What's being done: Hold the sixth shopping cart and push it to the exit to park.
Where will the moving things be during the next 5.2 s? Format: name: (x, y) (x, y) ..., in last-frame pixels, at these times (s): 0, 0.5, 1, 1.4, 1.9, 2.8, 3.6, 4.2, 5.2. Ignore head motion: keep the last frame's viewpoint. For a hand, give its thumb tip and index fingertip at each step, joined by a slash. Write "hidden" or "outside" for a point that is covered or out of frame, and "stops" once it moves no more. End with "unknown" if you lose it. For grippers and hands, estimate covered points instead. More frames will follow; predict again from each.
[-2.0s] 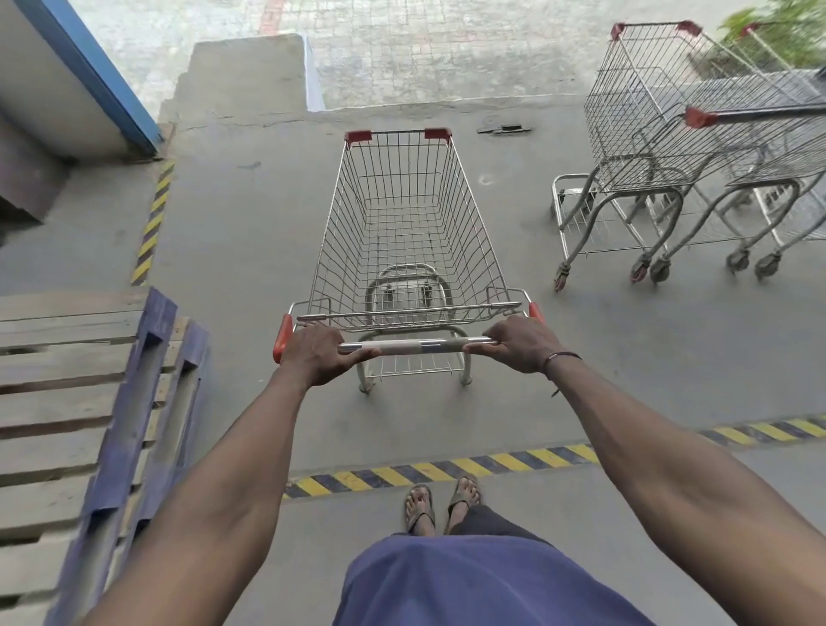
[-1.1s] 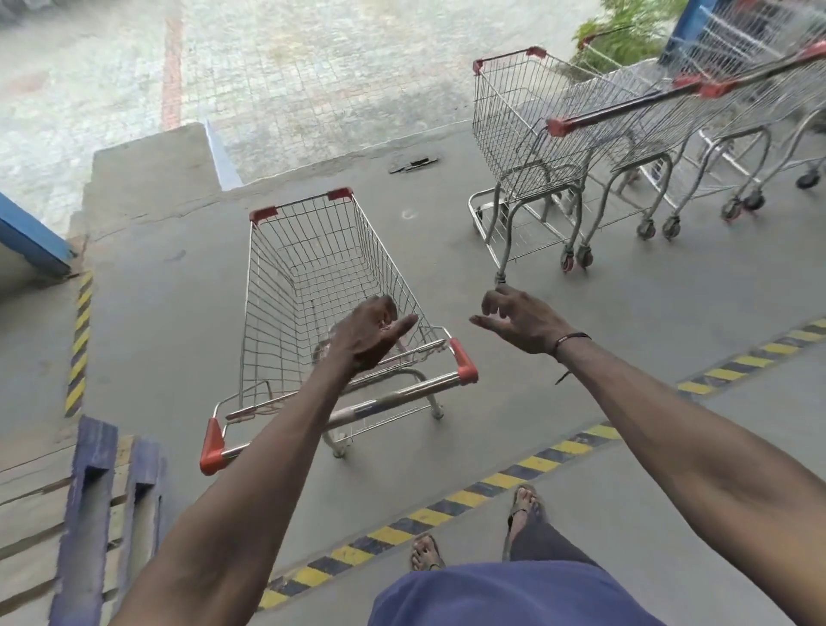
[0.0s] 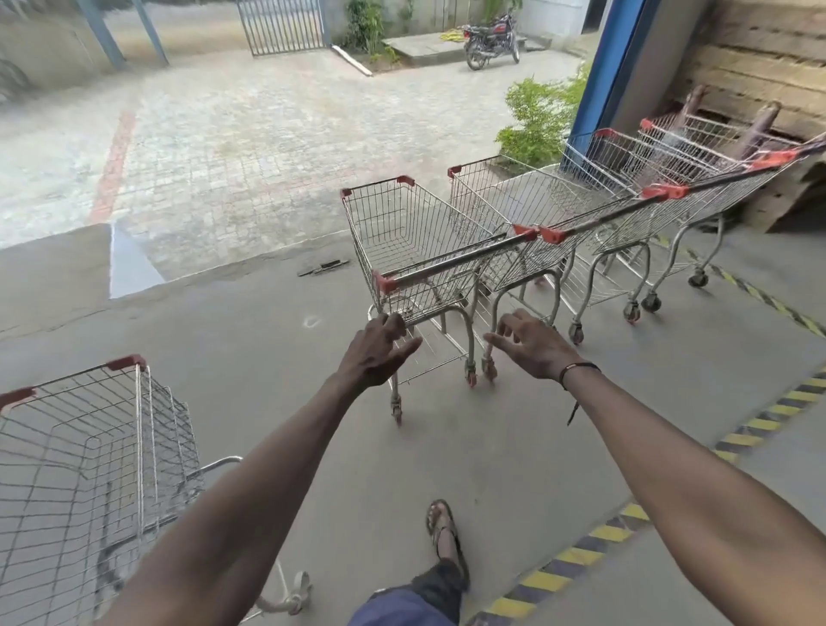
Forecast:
wire shopping cart with two red front corners: (419, 252) (419, 252) (406, 257) (401, 253) (383, 237) (322, 229) (300, 270) (317, 299) (311, 367)
left hand: (422, 337)/(403, 336) (442, 257)/(426, 260) (457, 249)/(425, 257) (451, 249)/(417, 276) (411, 233)/(384, 251) (323, 224)/(294, 241) (309, 284)/(275, 312) (316, 341)/(277, 369) (323, 480)/(271, 519)
right hand: (483, 335)/(503, 342) (493, 246)/(505, 250) (487, 243)/(497, 250) (485, 245)/(509, 241) (448, 226)/(473, 224) (359, 212)/(389, 218) (351, 268)/(387, 268) (363, 324)/(407, 324) (379, 442)/(437, 428)

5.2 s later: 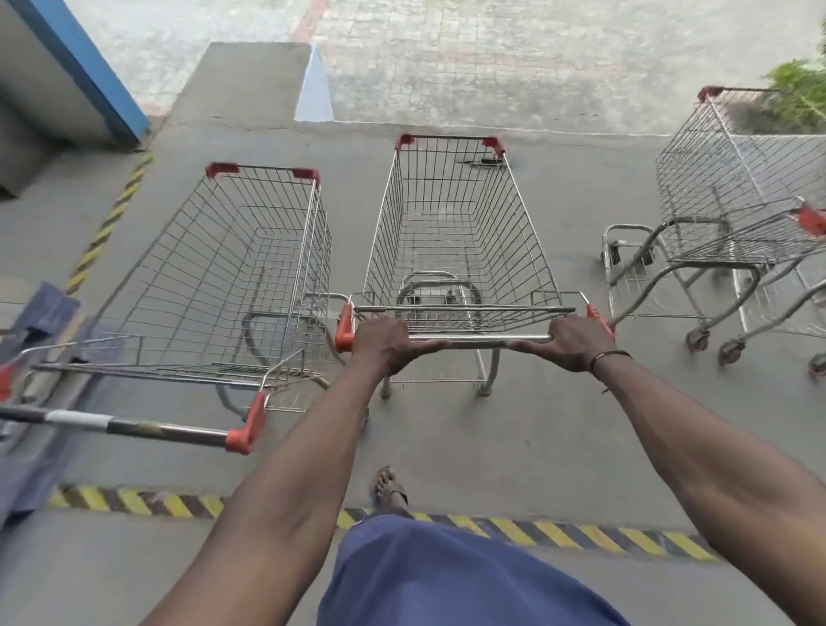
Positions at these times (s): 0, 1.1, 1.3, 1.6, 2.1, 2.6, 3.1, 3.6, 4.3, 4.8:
wire shopping cart with two red front corners: (452, 249) (442, 288) (438, 291) (436, 293) (436, 295) (416, 289) stops
wire shopping cart with one red front corner: (749, 187) (749, 187) (749, 187) (749, 187) (749, 187) (749, 187) (749, 187) (749, 187) outside outside
left hand: (449, 345)/(393, 352) (415, 438)/(353, 442) (404, 444)/(343, 449) (399, 452)/(338, 454) (398, 457)/(339, 454) (523, 423)/(480, 410) (812, 377)/(755, 368) outside outside outside
right hand: (511, 341)/(566, 357) (485, 435)/(550, 447) (477, 443)/(542, 454) (472, 453)/(538, 463) (475, 454)/(535, 468) (598, 439)/(619, 434) outside outside outside outside

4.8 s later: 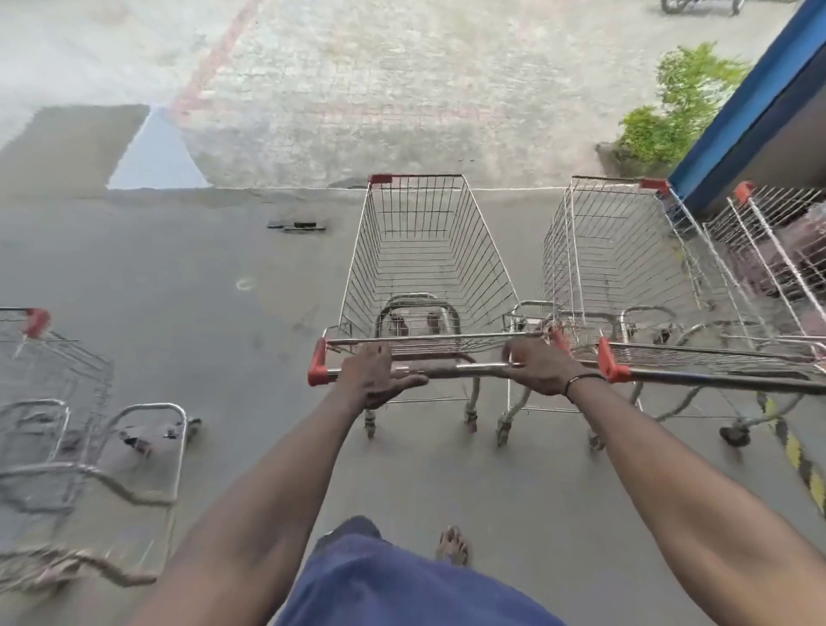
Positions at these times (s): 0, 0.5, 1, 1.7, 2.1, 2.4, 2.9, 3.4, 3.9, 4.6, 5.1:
wire shopping cart with one red front corner: (423, 281) (411, 271) (367, 248) (294, 247) (272, 278) (263, 306) (271, 344) (271, 376) (261, 394) (257, 409) (247, 413)
left hand: (431, 373)/(385, 358) (392, 358)/(346, 355) (304, 302)/(272, 298) (200, 304)/(170, 312) (152, 380)/(100, 394) (110, 458)/(47, 473) (20, 587)/outside outside outside outside outside
right hand: (484, 366)/(511, 369) (445, 351)/(492, 363) (360, 302)/(401, 312) (258, 298)/(308, 307) (214, 365)/(279, 369) (191, 433)/(253, 435) (102, 560)/(202, 555) outside outside outside outside

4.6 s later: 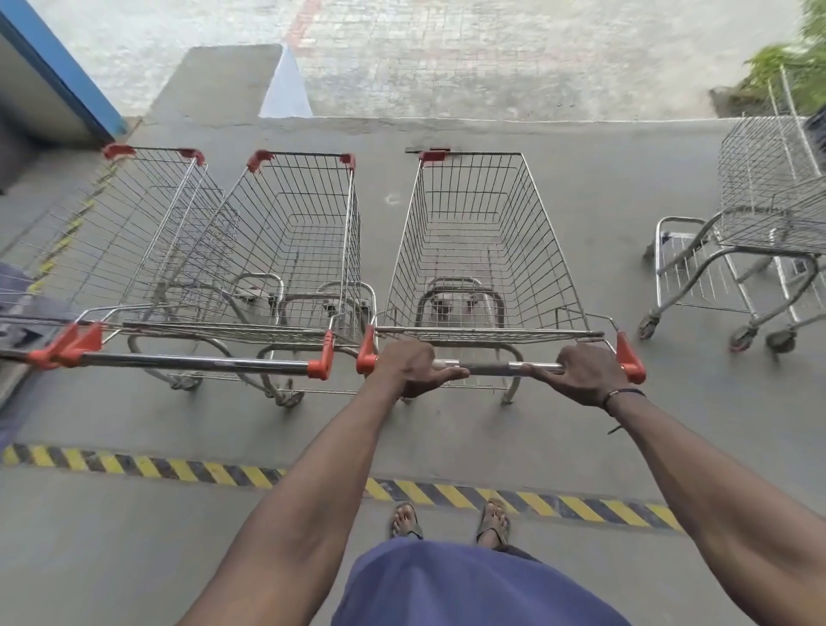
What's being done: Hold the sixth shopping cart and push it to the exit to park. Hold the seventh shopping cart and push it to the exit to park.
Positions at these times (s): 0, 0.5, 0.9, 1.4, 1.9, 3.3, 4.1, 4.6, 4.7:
wire shopping cart with one red front corner: (478, 265) (470, 267) (467, 268) (439, 274) stops
wire shopping cart with one red front corner: (768, 194) (768, 194) (768, 194) (768, 194) (768, 194) outside outside outside outside
left hand: (472, 372)/(417, 375) (462, 378)/(408, 383) (457, 379)/(406, 384) (545, 341)/(508, 335) (804, 320)/(754, 305) outside outside outside outside
right hand: (523, 368)/(581, 383) (516, 371)/(573, 385) (513, 372)/(567, 388) (599, 357)/(621, 353) outside outside outside outside outside

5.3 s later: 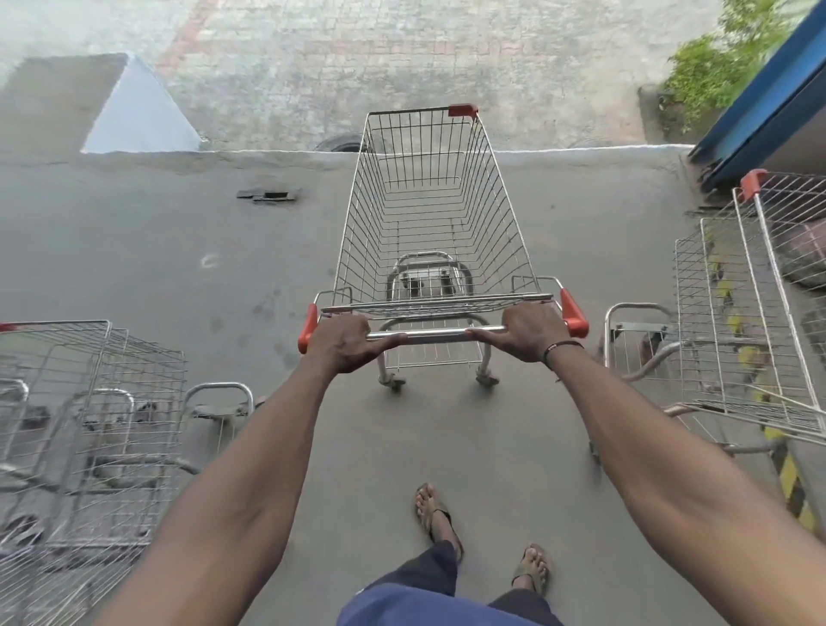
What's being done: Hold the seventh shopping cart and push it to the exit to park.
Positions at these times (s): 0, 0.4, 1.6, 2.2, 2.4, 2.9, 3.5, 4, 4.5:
wire shopping cart with one red front corner: (430, 228) (364, 249) (293, 359) (327, 398) (329, 407) (324, 421) (320, 437) (319, 437) (329, 426)
left hand: (407, 334)/(348, 354) (328, 375)/(270, 400) outside outside outside outside outside outside outside
right hand: (470, 332)/(522, 343) (391, 363)/(448, 367) outside outside outside outside outside outside outside

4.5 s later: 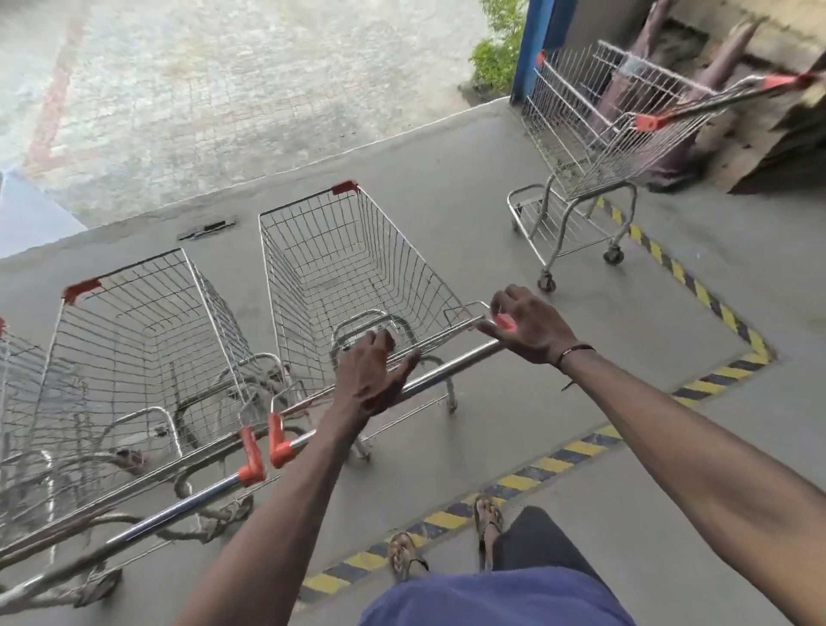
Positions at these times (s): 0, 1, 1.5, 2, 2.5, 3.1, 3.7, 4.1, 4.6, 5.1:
wire shopping cart with one red front corner: (613, 129) (613, 129) (613, 129) (614, 110) (595, 118) (570, 113) (515, 112) (477, 115) (453, 128) (454, 158)
left hand: (421, 349)/(394, 355) (753, 159)/(717, 169) (781, 59)/(744, 77) (737, 75)/(708, 90) (729, 87)/(670, 115) (675, 91)/(643, 109) (600, 92)/(572, 112) (558, 91)/(530, 115) (533, 105)/(500, 136) (530, 156)/(498, 180)
right hand: (477, 322)/(499, 317) (793, 201)/(806, 208) (822, 88)/outside (771, 77)/(778, 75) (746, 92)/(759, 97) (703, 83)/(720, 93) (629, 83)/(647, 94) (585, 79)/(604, 89) (558, 100)/(581, 105) (562, 142)/(589, 144)

